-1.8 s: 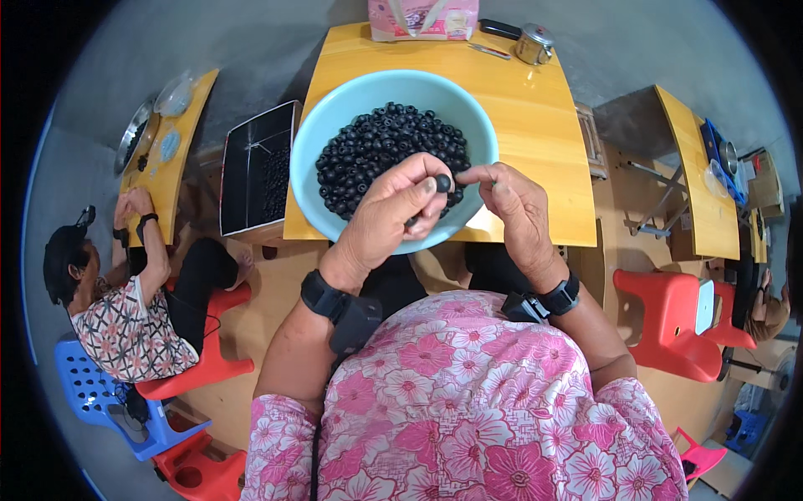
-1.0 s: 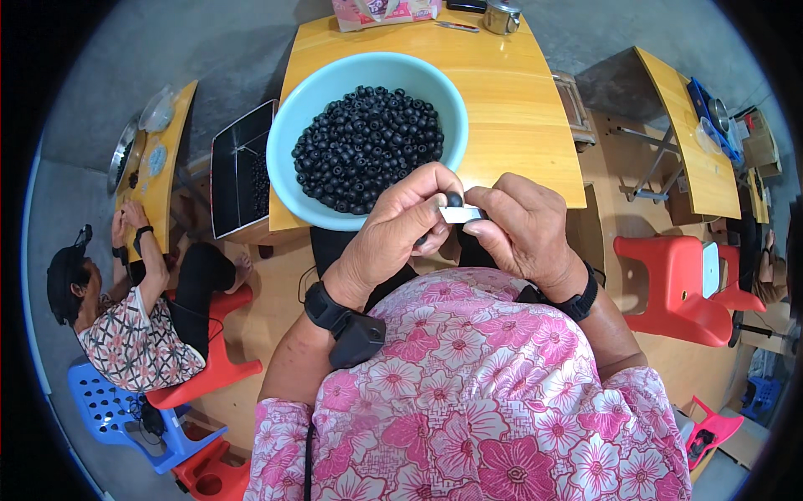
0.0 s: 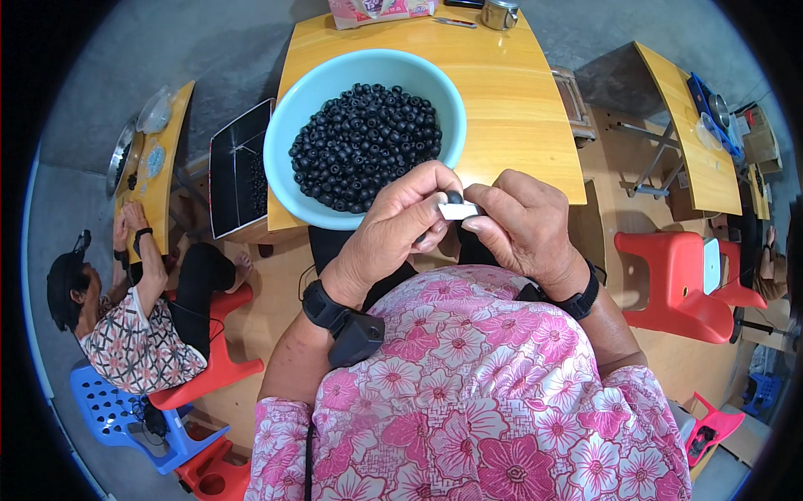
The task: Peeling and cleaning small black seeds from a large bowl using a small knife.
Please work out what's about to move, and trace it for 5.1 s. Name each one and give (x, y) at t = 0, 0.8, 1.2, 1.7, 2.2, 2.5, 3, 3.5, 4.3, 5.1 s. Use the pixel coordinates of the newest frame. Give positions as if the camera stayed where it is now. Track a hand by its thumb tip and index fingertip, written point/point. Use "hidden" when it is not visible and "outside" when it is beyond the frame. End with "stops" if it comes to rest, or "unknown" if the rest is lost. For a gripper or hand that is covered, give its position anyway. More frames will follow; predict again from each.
small green-handled knife: (463, 210) (519, 144) (498, 199) (494, 212) (584, 173) (667, 202) (666, 214) (541, 152) (494, 150) (467, 157)
small bunch of black seeds: (453, 198) (456, 198) (459, 192) (459, 190) (454, 209) (502, 232) hidden hidden hidden hidden
left hand: (449, 195)/(457, 203) (456, 195)/(461, 208) (450, 186)/(464, 190) (454, 178)/(464, 186) (458, 181)/(472, 192) (515, 206)/(524, 224) (539, 211)/(539, 224) (437, 211)/(448, 217) (395, 145)/(396, 129) (398, 170)/(412, 166)
right hand: (470, 226)/(474, 197) (521, 163)/(510, 158) (468, 209)/(467, 173) (473, 201)/(474, 179) (546, 162)/(554, 155) (639, 185)/(642, 180) (642, 202)/(645, 197) (537, 162)/(516, 163) (496, 156)/(480, 166) (474, 173)/(455, 180)

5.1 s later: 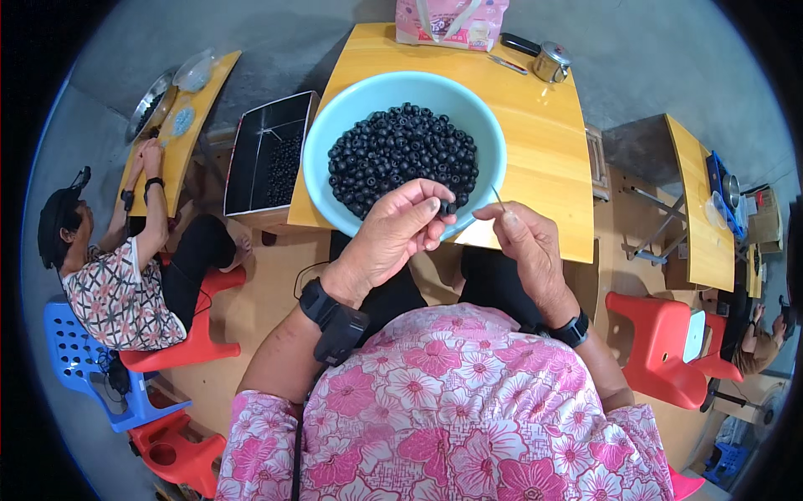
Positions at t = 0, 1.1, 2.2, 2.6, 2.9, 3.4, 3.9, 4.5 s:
small green-handled knife: (499, 200) (497, 217) (468, 238) (468, 238) (467, 238) (481, 219) (492, 242) (487, 251)
round black seed: (447, 208) (454, 222) (452, 225) (453, 226) (453, 226) (456, 238) (458, 233) (460, 230)
left hand: (436, 197)/(447, 197) (451, 231)/(458, 216) (447, 232)/(454, 221) (447, 233)/(456, 224) (446, 232)/(456, 225) (448, 239)/(460, 236) (447, 240)/(454, 232) (449, 230)/(463, 221)
right hand: (503, 216)/(482, 218) (465, 232)/(468, 228) (470, 248)/(468, 233) (469, 249)/(470, 232) (469, 249)/(472, 234) (488, 222)/(484, 219) (461, 249)/(462, 222) (467, 246)/(469, 226)

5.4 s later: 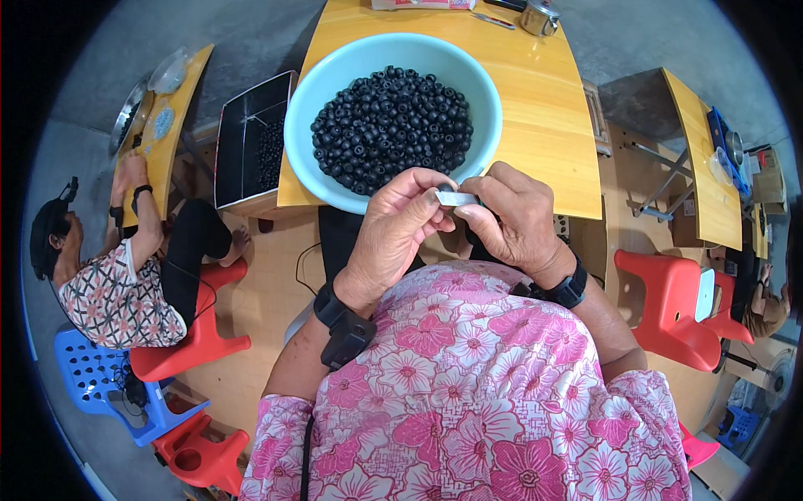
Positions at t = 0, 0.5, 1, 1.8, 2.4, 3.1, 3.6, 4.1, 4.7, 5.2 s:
small green-handled knife: (460, 199) (460, 198) (460, 200) (488, 192) (484, 202) (495, 187) (495, 177) (505, 174) stops
left hand: (431, 193)/(448, 184) (431, 188)/(448, 182) (435, 190)/(452, 186) (438, 191)/(450, 185) (439, 188)/(449, 181) (442, 200)/(441, 179) (452, 209)/(448, 195) (363, 133)/(379, 139) (357, 161)/(362, 146) (342, 154)/(362, 148)
right hand: (456, 212)/(469, 193) (455, 212)/(468, 191) (456, 211)/(472, 197) (455, 204)/(455, 174) (461, 200)/(463, 182) (459, 198)/(461, 179) (460, 198)/(457, 192) (474, 188)/(468, 184) (481, 185)/(477, 182) (480, 190)/(476, 188)

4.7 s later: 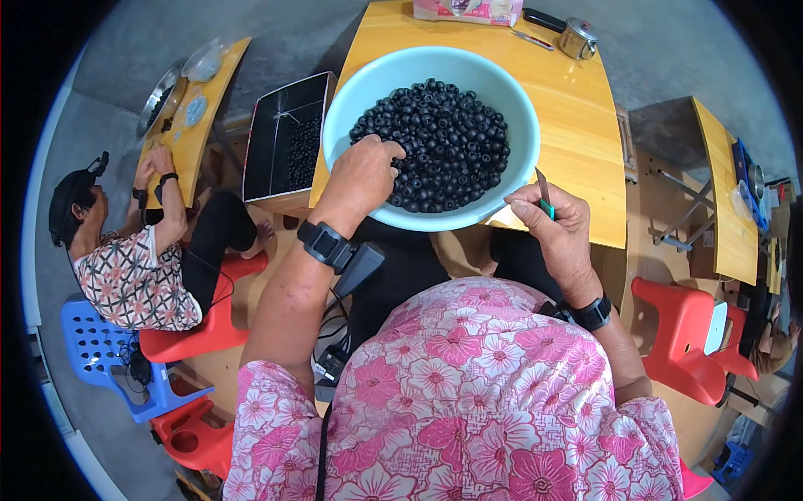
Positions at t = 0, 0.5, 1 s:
left hand: (393, 171)/(399, 156) (378, 161)/(398, 158) (390, 168)/(391, 155)

